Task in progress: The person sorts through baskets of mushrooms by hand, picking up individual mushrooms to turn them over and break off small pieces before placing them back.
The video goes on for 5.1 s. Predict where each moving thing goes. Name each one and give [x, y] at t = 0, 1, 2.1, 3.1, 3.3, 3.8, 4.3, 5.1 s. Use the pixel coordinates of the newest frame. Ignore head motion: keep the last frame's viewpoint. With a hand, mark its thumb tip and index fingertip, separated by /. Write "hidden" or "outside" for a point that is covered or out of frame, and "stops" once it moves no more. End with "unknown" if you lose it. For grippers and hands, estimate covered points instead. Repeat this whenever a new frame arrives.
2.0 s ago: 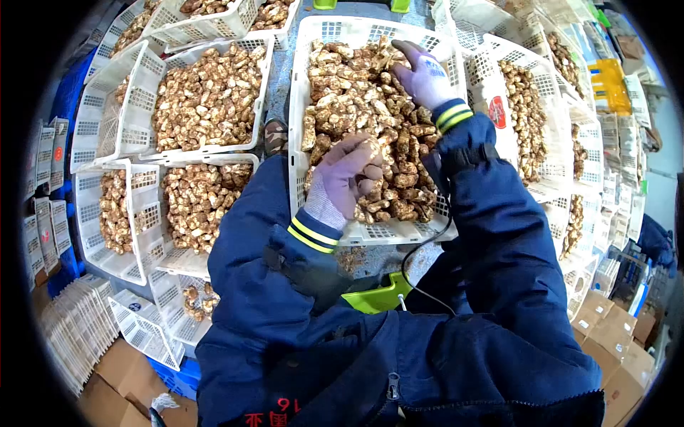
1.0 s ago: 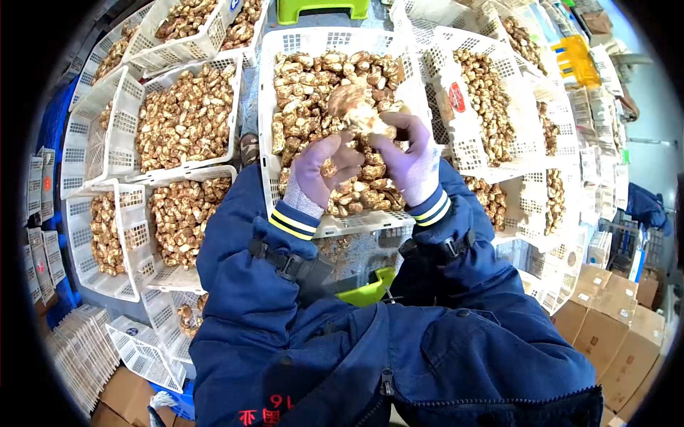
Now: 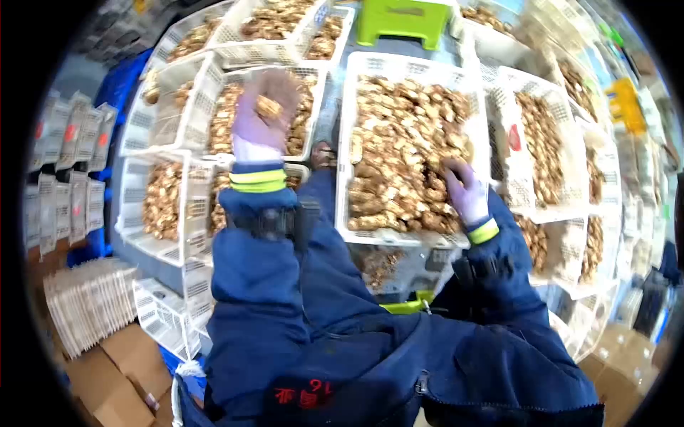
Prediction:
mushroom clump with white flesh: hidden [439, 150] [451, 171] [437, 151] [446, 150] [440, 150] [453, 144] hidden
short brown mushroom: hidden hidden hidden hidden [438, 173] [439, 182] [440, 172] [325, 140]
left hand: [261, 85]/[277, 77] [400, 142]/[410, 153] [434, 187]/[433, 183] [437, 177]/[434, 171] [434, 179]/[437, 176] [419, 164]/[421, 170] [432, 179]/[433, 175] [322, 108]/[334, 102]
right hand: [448, 173]/[447, 164] [458, 149]/[446, 129] [458, 163]/[442, 153] [436, 176]/[432, 164] [454, 162]/[441, 168] [450, 166]/[438, 164] [451, 168]/[443, 162] [454, 176]/[451, 168]

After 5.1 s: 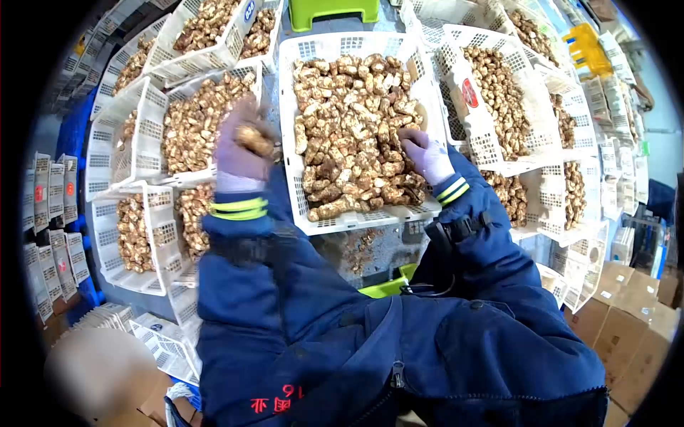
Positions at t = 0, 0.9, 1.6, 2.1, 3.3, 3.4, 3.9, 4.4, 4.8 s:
short brown mushroom: [254, 140] [330, 145] hidden hidden hidden hidden hidden hidden hidden
left hand: [242, 108]/[257, 98] [316, 129]/[333, 122] [232, 155]/[224, 137] [347, 152]/[351, 147] [368, 160]/[369, 137] [366, 154]/[366, 140] [356, 148]/[370, 139] [188, 186]/[171, 164] [362, 167]/[367, 159]
right hand: [405, 144]/[402, 137] [417, 149]/[408, 142] [385, 139]/[387, 118] [385, 146]/[392, 134] [383, 166]/[373, 175] [375, 175]/[374, 182] [381, 181]/[373, 182] [417, 134]/[407, 113] [394, 130]/[392, 121]

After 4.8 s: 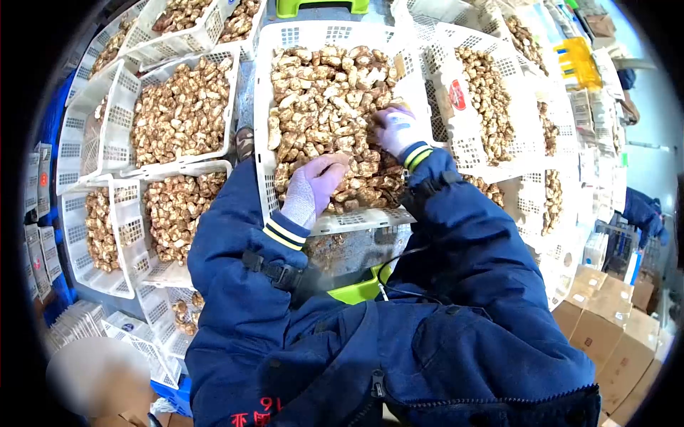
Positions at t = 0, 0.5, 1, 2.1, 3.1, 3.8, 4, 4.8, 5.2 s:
handful of tan mushrooms: hidden hidden hidden hidden [353, 148] [337, 144] [314, 153] [327, 161] [320, 159]
left hand: [341, 169]/[346, 160] [346, 161]/[359, 160] [352, 168]/[349, 158] [340, 155]/[345, 145] [351, 157]/[354, 146] [343, 156]/[349, 131] [345, 163]/[351, 150] [358, 169]/[362, 145] [338, 161]/[347, 135]
right hand: [376, 129]/[374, 119] [381, 146]/[356, 129] [364, 160]/[352, 140] [359, 91]/[363, 79] [377, 147]/[365, 126] [363, 169]/[368, 146] [363, 174]/[368, 158] [361, 156]/[360, 144] [365, 162]/[368, 135]

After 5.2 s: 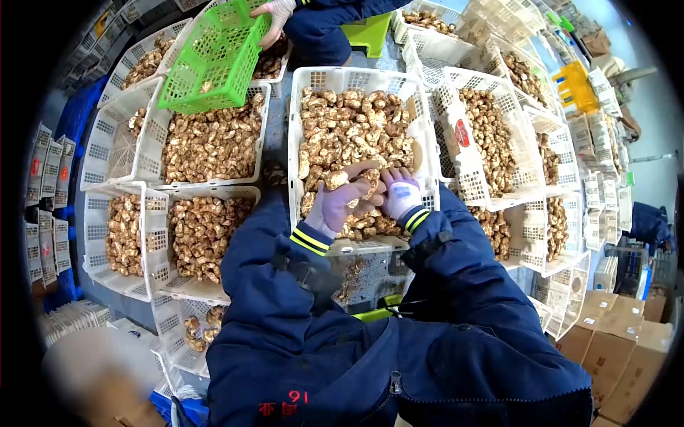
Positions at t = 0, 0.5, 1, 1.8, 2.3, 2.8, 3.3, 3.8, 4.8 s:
handful of tan mushrooms: [348, 184] [344, 189] [337, 188] [362, 202] [346, 197] [358, 202] [358, 197] [354, 198] [358, 193]
left hand: [364, 185]/[370, 166] [360, 184]/[373, 179] [363, 186]/[373, 180] [371, 190]/[382, 182] [354, 183]/[369, 174] [349, 180]/[360, 171] [359, 178]/[376, 175] [355, 189]/[365, 180] [356, 194]/[368, 183]
right hand: [382, 194]/[385, 170] [385, 202]/[388, 184] [400, 192]/[400, 179] [410, 168]/[406, 153] [353, 146]/[350, 127] [396, 155]/[396, 150] [346, 142]/[351, 133] [349, 142]/[352, 130] [353, 145]/[346, 133]

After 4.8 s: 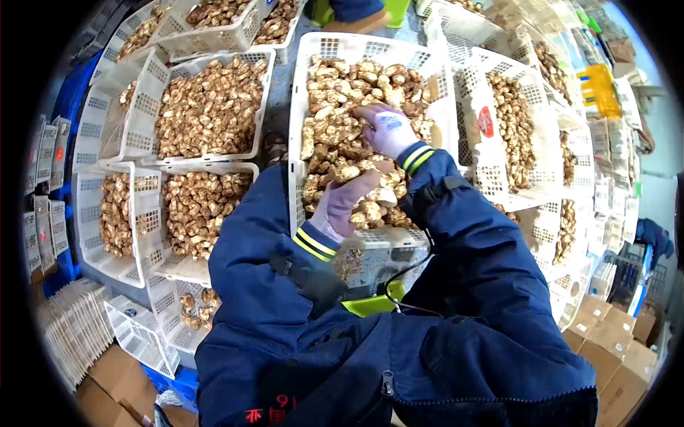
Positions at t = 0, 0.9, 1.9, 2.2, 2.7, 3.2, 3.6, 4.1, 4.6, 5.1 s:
handful of tan mushrooms: [369, 186] [366, 190] [366, 205] [289, 84] hidden hidden hidden hidden hidden hidden
handful of brown mushrooms: hidden hidden hidden hidden hidden hidden hidden [336, 113] [292, 161] [305, 157]
left hand: [367, 187]/[381, 175] [365, 186]/[379, 176] [342, 181]/[362, 173] [258, 59]/[317, 57] [281, 133]/[303, 130] [259, 131]/[271, 118] [280, 130]/[289, 120] [302, 129]/[307, 123] [296, 141]/[292, 117] [292, 126]/[311, 121]
right hand: [366, 126]/[359, 111] [354, 143]/[357, 135] [386, 197]/[384, 170] [439, 165]/[441, 150] [426, 169]/[423, 160] [344, 125]/[336, 102] [355, 130]/[362, 121] [351, 121]/[352, 116] [343, 147]/[351, 140] [355, 155]/[347, 133]

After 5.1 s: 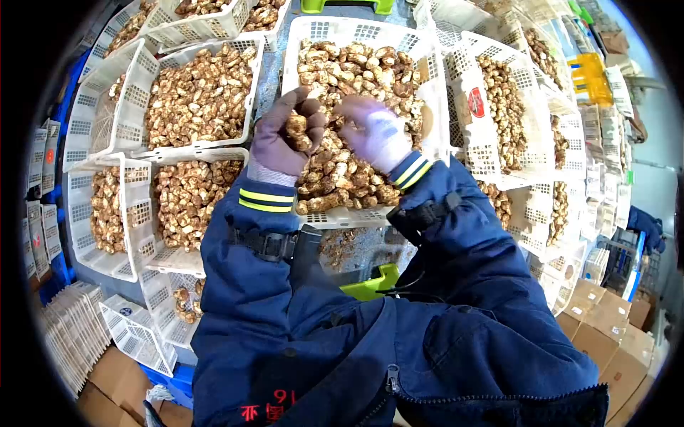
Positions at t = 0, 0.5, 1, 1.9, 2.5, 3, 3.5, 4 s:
handful of brown mushrooms: [298, 130] [305, 131] [314, 116] [317, 131] [319, 133] [319, 129] [299, 120] [303, 122]
left hand: [285, 99]/[304, 95] [290, 97]/[316, 97] [295, 96]/[317, 76] [300, 103]/[329, 98] [274, 105]/[327, 87] [270, 104]/[325, 84] [246, 109]/[301, 68] [260, 114]/[300, 78]
right hand: [347, 130]/[339, 109] [380, 115]/[384, 110] [412, 112]/[413, 94] [396, 127]/[400, 121] [392, 113]/[391, 107] [407, 107]/[405, 95] [364, 132]/[358, 120] [344, 174]/[343, 163]

